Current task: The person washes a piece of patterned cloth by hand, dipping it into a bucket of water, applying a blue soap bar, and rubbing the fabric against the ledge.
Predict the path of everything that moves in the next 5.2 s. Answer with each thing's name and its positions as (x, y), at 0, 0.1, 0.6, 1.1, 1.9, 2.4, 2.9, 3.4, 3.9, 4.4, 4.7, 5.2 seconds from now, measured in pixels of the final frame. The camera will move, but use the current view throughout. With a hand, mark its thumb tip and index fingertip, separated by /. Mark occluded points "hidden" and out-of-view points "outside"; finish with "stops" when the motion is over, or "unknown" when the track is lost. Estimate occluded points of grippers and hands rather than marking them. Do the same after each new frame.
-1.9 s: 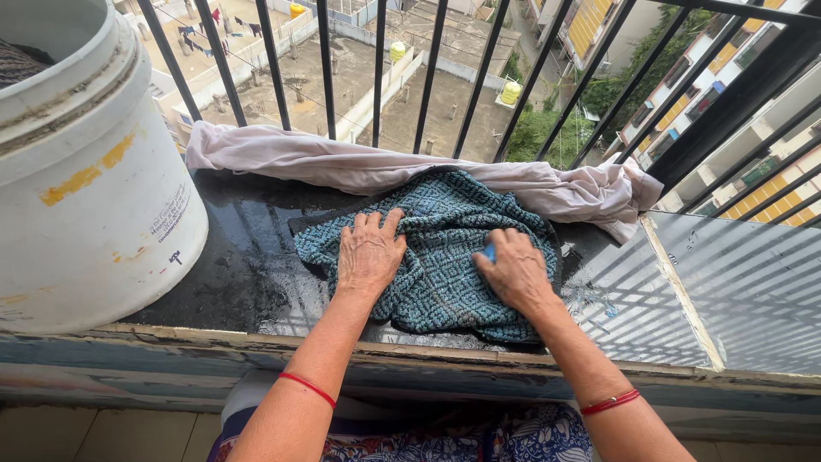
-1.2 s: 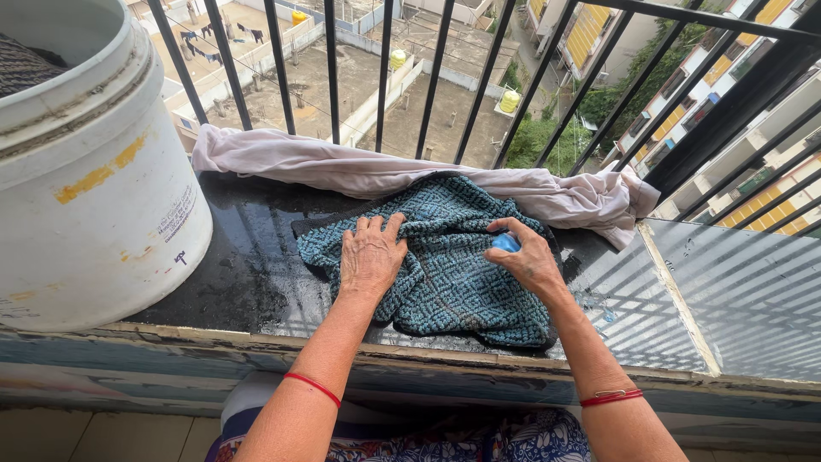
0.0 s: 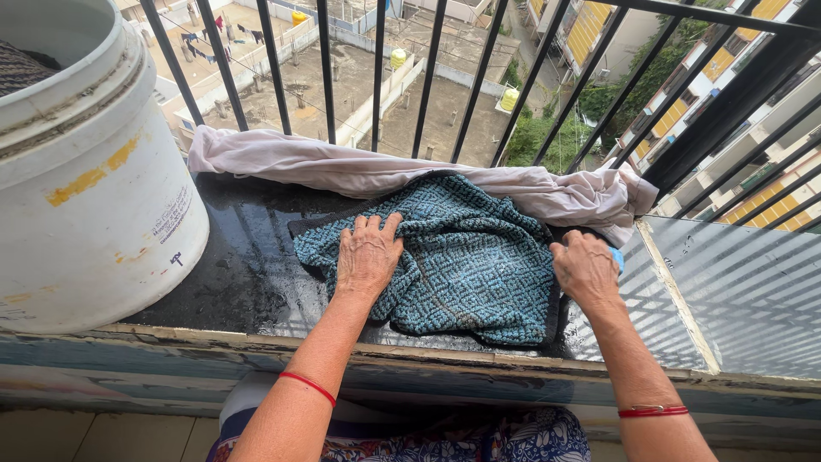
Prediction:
teal patterned cloth: (446, 259) (447, 259) (461, 266) (450, 267) (453, 266) (451, 268) (446, 272) (397, 268) (401, 268) (403, 267) (386, 268) (400, 268)
left hand: (401, 241)/(394, 216) (401, 239)/(394, 220) (421, 254)/(393, 241) (424, 242)/(408, 214) (419, 238)/(405, 212) (401, 237)/(392, 220) (407, 227)/(382, 215) (365, 223)/(346, 192) (358, 232)/(328, 209) (351, 239)/(332, 210) (431, 252)/(415, 226) (372, 239)/(348, 215)
right hand: (554, 246)/(568, 238) (537, 255)/(559, 237) (552, 250)/(557, 224) (457, 272)/(494, 237) (511, 254)/(546, 236) (493, 268)/(519, 237) (450, 278)/(471, 240) (404, 270)/(428, 235) (493, 252)/(521, 233) (517, 256)/(533, 235) (435, 263)/(455, 237) (478, 251)/(507, 237)

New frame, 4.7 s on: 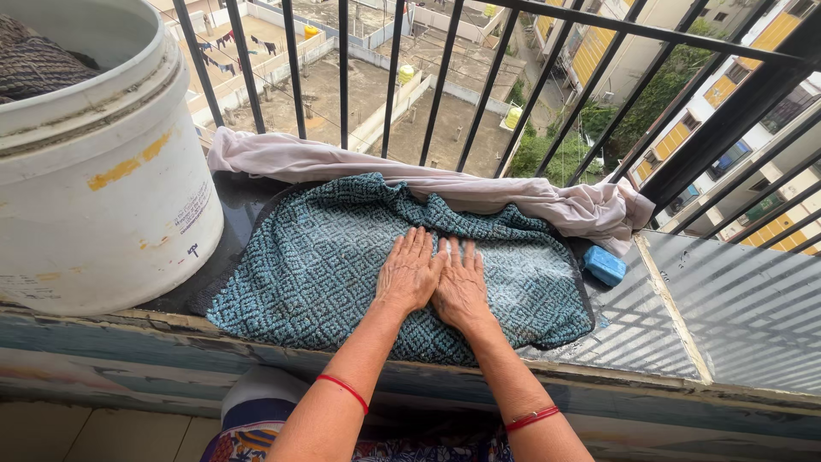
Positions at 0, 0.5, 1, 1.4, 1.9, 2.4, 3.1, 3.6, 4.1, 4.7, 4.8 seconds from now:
teal patterned cloth: (391, 267) (405, 268) (403, 270) (409, 271) (378, 269) (410, 271) (365, 276) (394, 272) (391, 274) (397, 275) (400, 282)
left hand: (435, 253)/(421, 227) (379, 239)/(356, 215) (354, 233)/(331, 207) (425, 260)/(416, 232) (443, 255)/(426, 233) (408, 244)/(385, 219) (433, 263)/(417, 239) (359, 214)/(361, 180) (360, 196)/(348, 191) (309, 185)/(316, 171) (310, 207)/(280, 178)
right hand: (439, 264)/(459, 240) (481, 255)/(509, 242) (518, 260)/(540, 243) (459, 268)/(469, 242) (437, 271)/(443, 239) (449, 263)/(467, 239) (428, 273)/(443, 244) (516, 229)/(515, 218) (516, 233)/(505, 218) (562, 229)/(561, 209) (554, 240)/(554, 224)

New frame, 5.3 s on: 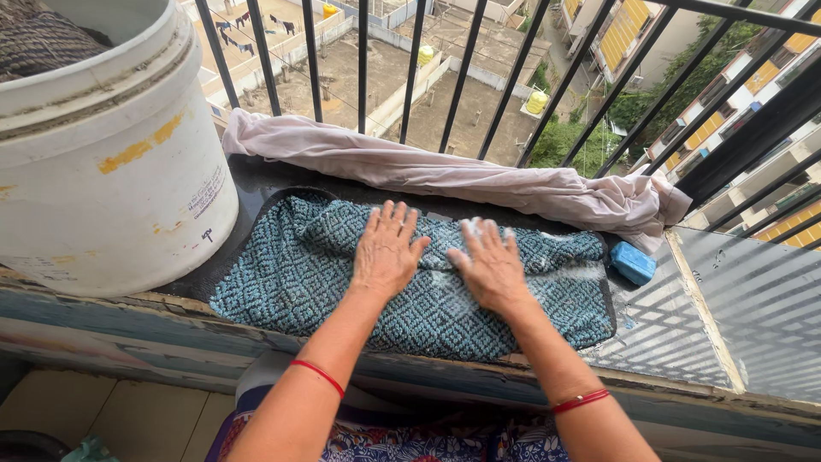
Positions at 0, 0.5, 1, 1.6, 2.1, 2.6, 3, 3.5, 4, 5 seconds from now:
teal patterned cloth: (426, 282) (392, 278) (415, 280) (399, 280) (393, 282) (406, 276) (420, 277) (397, 270) (410, 271) (428, 276)
left hand: (426, 239)/(411, 209) (450, 241)/(432, 217) (315, 188)/(317, 181) (330, 188)/(330, 181) (355, 176)/(335, 152) (340, 207)/(309, 188) (423, 235)/(413, 209) (443, 233)/(418, 209) (358, 214)/(329, 194) (437, 246)/(429, 215)
right hand: (454, 253)/(468, 222) (461, 248)/(475, 223) (483, 249)/(503, 225) (365, 227)/(372, 190) (372, 221)/(388, 190) (535, 243)/(562, 224) (446, 256)/(450, 225) (447, 248)/(459, 224) (516, 241)/(533, 222) (462, 256)/(469, 227)

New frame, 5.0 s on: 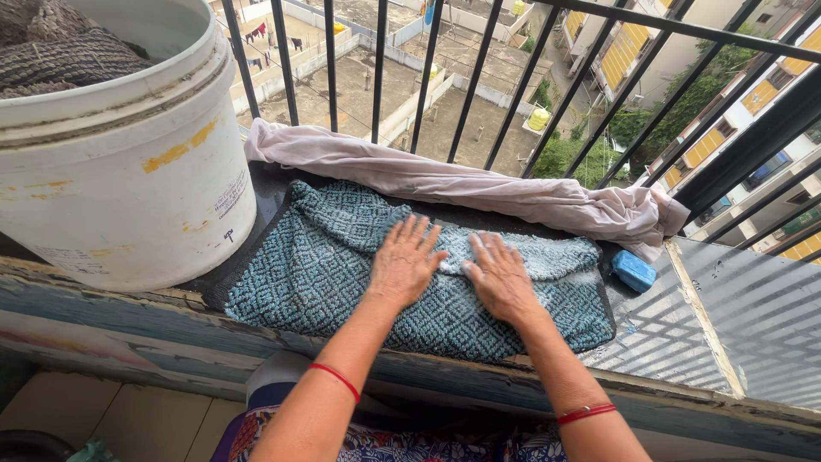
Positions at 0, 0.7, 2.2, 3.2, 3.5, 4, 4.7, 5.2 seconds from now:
teal patterned cloth: (436, 282) (431, 286) (422, 278) (431, 258) (425, 240) (431, 244) (436, 243) (430, 249)
left hand: (445, 253)/(438, 223) (431, 266)/(428, 234) (368, 261)/(365, 257) (328, 214)/(328, 204) (341, 178)/(329, 162) (380, 213)/(369, 192) (415, 222)/(410, 206) (460, 233)/(446, 219)
right hand: (469, 264)/(476, 236) (466, 275)/(475, 240) (509, 296)/(516, 290) (562, 262)/(557, 258) (551, 210)/(562, 209) (493, 248)/(502, 229) (507, 246)/(514, 229) (456, 258)/(456, 228)

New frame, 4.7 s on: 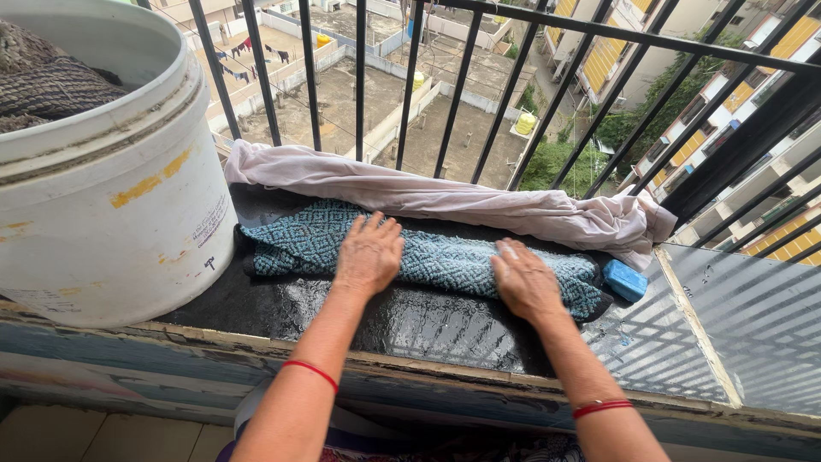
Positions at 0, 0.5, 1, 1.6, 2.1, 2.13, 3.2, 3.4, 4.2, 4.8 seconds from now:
teal patterned cloth: (426, 259) (420, 265) (425, 263) (411, 257) (419, 257) (419, 256) (437, 262) (449, 224) (453, 271) (457, 260)
left hand: (403, 239)/(398, 223) (449, 248)/(435, 234) (394, 232)/(371, 211) (357, 229)/(337, 217) (332, 228)/(314, 214) (334, 227)/(311, 213) (413, 219)/(409, 230) (427, 186)/(427, 191) (501, 219)/(469, 185) (400, 198)/(399, 209)
right hand: (498, 259)/(504, 242) (446, 273)/(445, 243) (485, 256)/(495, 239) (511, 253)/(525, 246) (504, 255)/(519, 239) (503, 254)/(520, 240) (451, 230)/(453, 243) (476, 214)/(468, 223) (474, 218)/(473, 200) (537, 217)/(531, 212)

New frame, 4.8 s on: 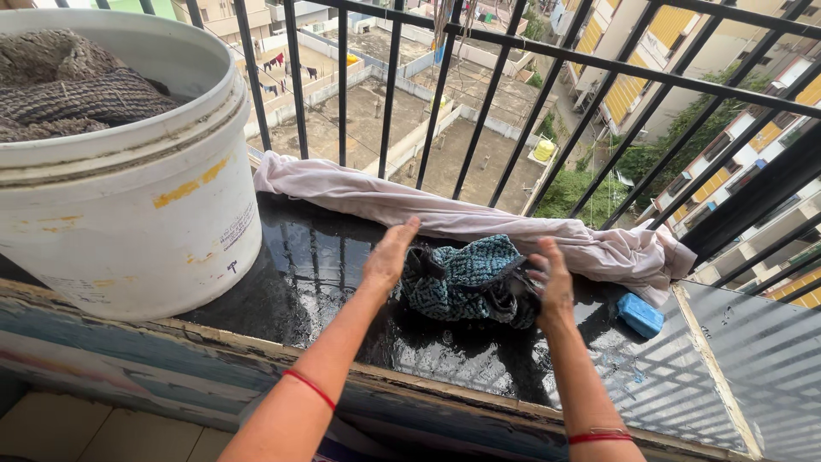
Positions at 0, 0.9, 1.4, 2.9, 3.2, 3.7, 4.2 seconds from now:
teal patterned cloth: (468, 280) (460, 285) (462, 285) (466, 308) (468, 300) (464, 299) (451, 277)
left hand: (416, 216)/(413, 226) (419, 211)/(418, 224) (479, 265)/(463, 240) (477, 237)/(471, 244) (494, 273)/(485, 242) (429, 253)/(416, 218) (309, 175)/(276, 156)
right hand: (550, 242)/(544, 237) (526, 240)/(512, 236) (482, 265)/(495, 232) (492, 241)/(474, 246) (482, 266)/(484, 257) (530, 283)/(537, 268) (649, 249)/(658, 250)

